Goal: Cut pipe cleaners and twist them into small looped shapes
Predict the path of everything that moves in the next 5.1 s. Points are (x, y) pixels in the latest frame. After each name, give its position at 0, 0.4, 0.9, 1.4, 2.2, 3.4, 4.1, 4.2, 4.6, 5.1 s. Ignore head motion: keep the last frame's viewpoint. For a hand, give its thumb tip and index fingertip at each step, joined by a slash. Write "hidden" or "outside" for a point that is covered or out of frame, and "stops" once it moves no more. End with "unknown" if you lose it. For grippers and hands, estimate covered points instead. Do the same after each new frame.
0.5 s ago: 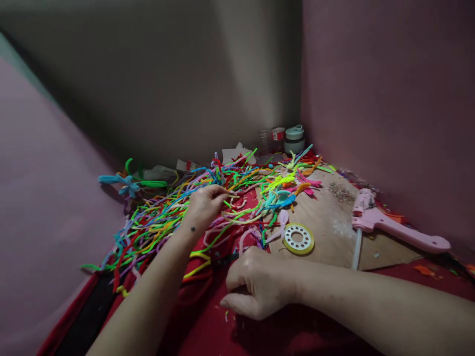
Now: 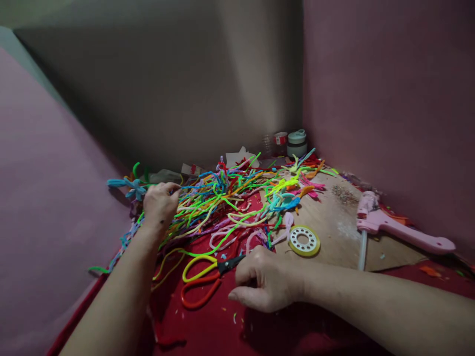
long blue pipe cleaner: (186, 185) (132, 165) (242, 231) (246, 261) (246, 265) (248, 220) (222, 225) (224, 225) (229, 226) (227, 219)
left hand: (182, 191)/(184, 192) (138, 174)/(135, 169) (237, 242)/(239, 242) (219, 289)/(231, 267) (206, 319)/(220, 322) (235, 274)/(235, 283) (210, 221)/(207, 224) (212, 221)/(210, 223) (209, 209)/(198, 197) (247, 233)/(249, 230)
right hand: (234, 299)/(259, 296) (232, 294)/(254, 297) (248, 203)/(238, 208) (266, 175)/(256, 212) (270, 173)/(262, 191) (247, 220)/(251, 222) (239, 245)/(243, 245) (238, 252)/(238, 248) (242, 257)/(244, 252) (244, 255)/(245, 256)

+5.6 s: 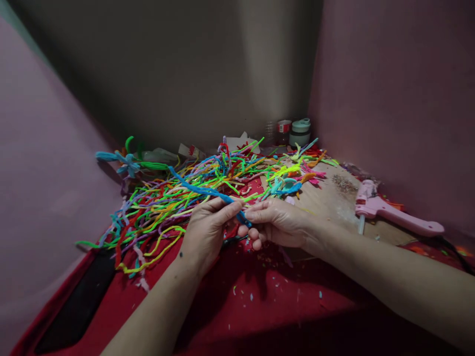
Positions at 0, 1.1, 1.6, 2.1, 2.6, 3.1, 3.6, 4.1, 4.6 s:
long blue pipe cleaner: (221, 197) (226, 196) (224, 196) (225, 196) (233, 201) (235, 200) (236, 200) (241, 199) (241, 213)
left hand: (244, 204)/(244, 206) (249, 208)/(246, 214) (245, 204)/(241, 215) (245, 203)/(235, 213) (250, 204)/(242, 212) (244, 202)/(237, 215) (246, 203)/(238, 215) (245, 211)/(247, 210) (246, 224)/(241, 236)
right hand: (243, 218)/(240, 221) (242, 221)/(248, 230) (246, 220)/(246, 224) (244, 218)/(249, 227) (243, 214)/(244, 224) (245, 214)/(246, 221) (245, 213)/(244, 221) (250, 211)/(252, 217) (250, 228)/(254, 234)

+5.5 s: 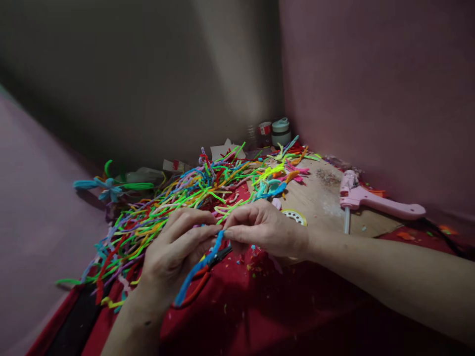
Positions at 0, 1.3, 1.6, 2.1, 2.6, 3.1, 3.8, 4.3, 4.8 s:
long blue pipe cleaner: (212, 255) (214, 216) (229, 232) (231, 234) (229, 240) (233, 241) (237, 220) (235, 222) (235, 217)
left hand: (213, 241)/(224, 234) (219, 223)/(217, 233) (227, 232)/(225, 242) (224, 228)/(225, 232) (227, 227)/(226, 234) (233, 228)/(232, 228) (240, 229)/(237, 236) (239, 230)/(235, 237) (245, 239)/(243, 244)
right hand: (225, 237)/(228, 246) (225, 231)/(218, 214) (227, 225)/(227, 234) (228, 237)/(238, 243) (228, 236)/(238, 244) (228, 240)/(237, 244) (231, 218)/(239, 222) (229, 224)/(235, 224) (235, 217)/(238, 217)

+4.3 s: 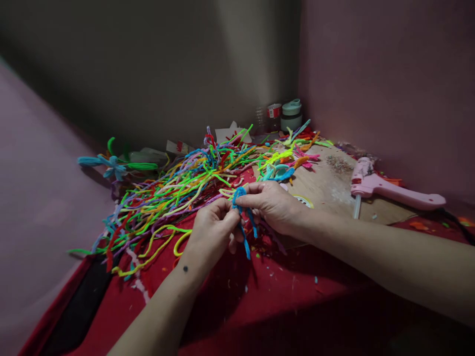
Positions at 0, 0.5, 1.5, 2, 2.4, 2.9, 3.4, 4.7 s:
left hand: (244, 211)/(239, 217) (250, 220)/(247, 225) (237, 211)/(240, 207) (237, 207)/(242, 216) (239, 212)/(234, 211) (244, 213)/(238, 211) (234, 214)/(237, 200) (242, 215)/(238, 207)

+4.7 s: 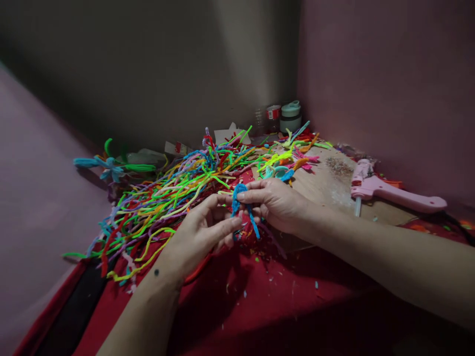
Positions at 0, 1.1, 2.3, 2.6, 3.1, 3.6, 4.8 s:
long blue pipe cleaner: (239, 199) (227, 193) (228, 196) (231, 195) (229, 196) (235, 198) (235, 204)
left hand: (241, 219)/(237, 210) (229, 206)/(224, 212) (230, 212)/(226, 220) (232, 211)/(233, 217) (237, 213)/(237, 218) (237, 208)/(234, 203) (231, 207)/(226, 204)
right hand: (235, 200)/(240, 201) (232, 202)/(237, 203) (234, 209)/(235, 215) (231, 205)/(235, 215) (235, 199)/(242, 219) (232, 198)/(237, 202) (230, 203)/(236, 207)

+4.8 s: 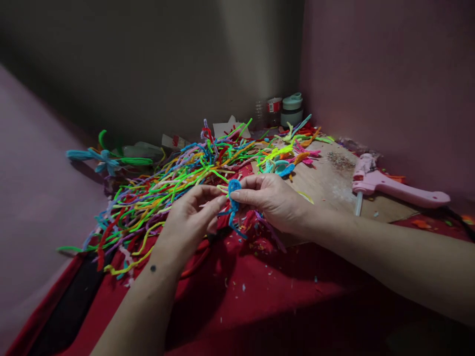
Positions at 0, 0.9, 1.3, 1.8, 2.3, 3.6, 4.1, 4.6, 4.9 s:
long blue pipe cleaner: (234, 198) (230, 212) (232, 222) (226, 210) (227, 217) (231, 227) (227, 223) (229, 218) (228, 218)
left hand: (230, 200)/(224, 198) (229, 204)/(227, 196) (229, 209)/(228, 214) (233, 204)/(227, 211) (238, 208)/(228, 221) (232, 207)/(226, 215) (225, 208)/(225, 206) (230, 202)/(226, 216) (230, 197)/(219, 220)
right hand: (229, 196)/(235, 201) (228, 213)/(238, 229) (232, 218)/(242, 232) (233, 213)/(233, 225) (241, 215)/(238, 223) (226, 226)/(233, 232) (222, 228)/(235, 231) (225, 225)/(237, 230) (227, 221)/(237, 229)

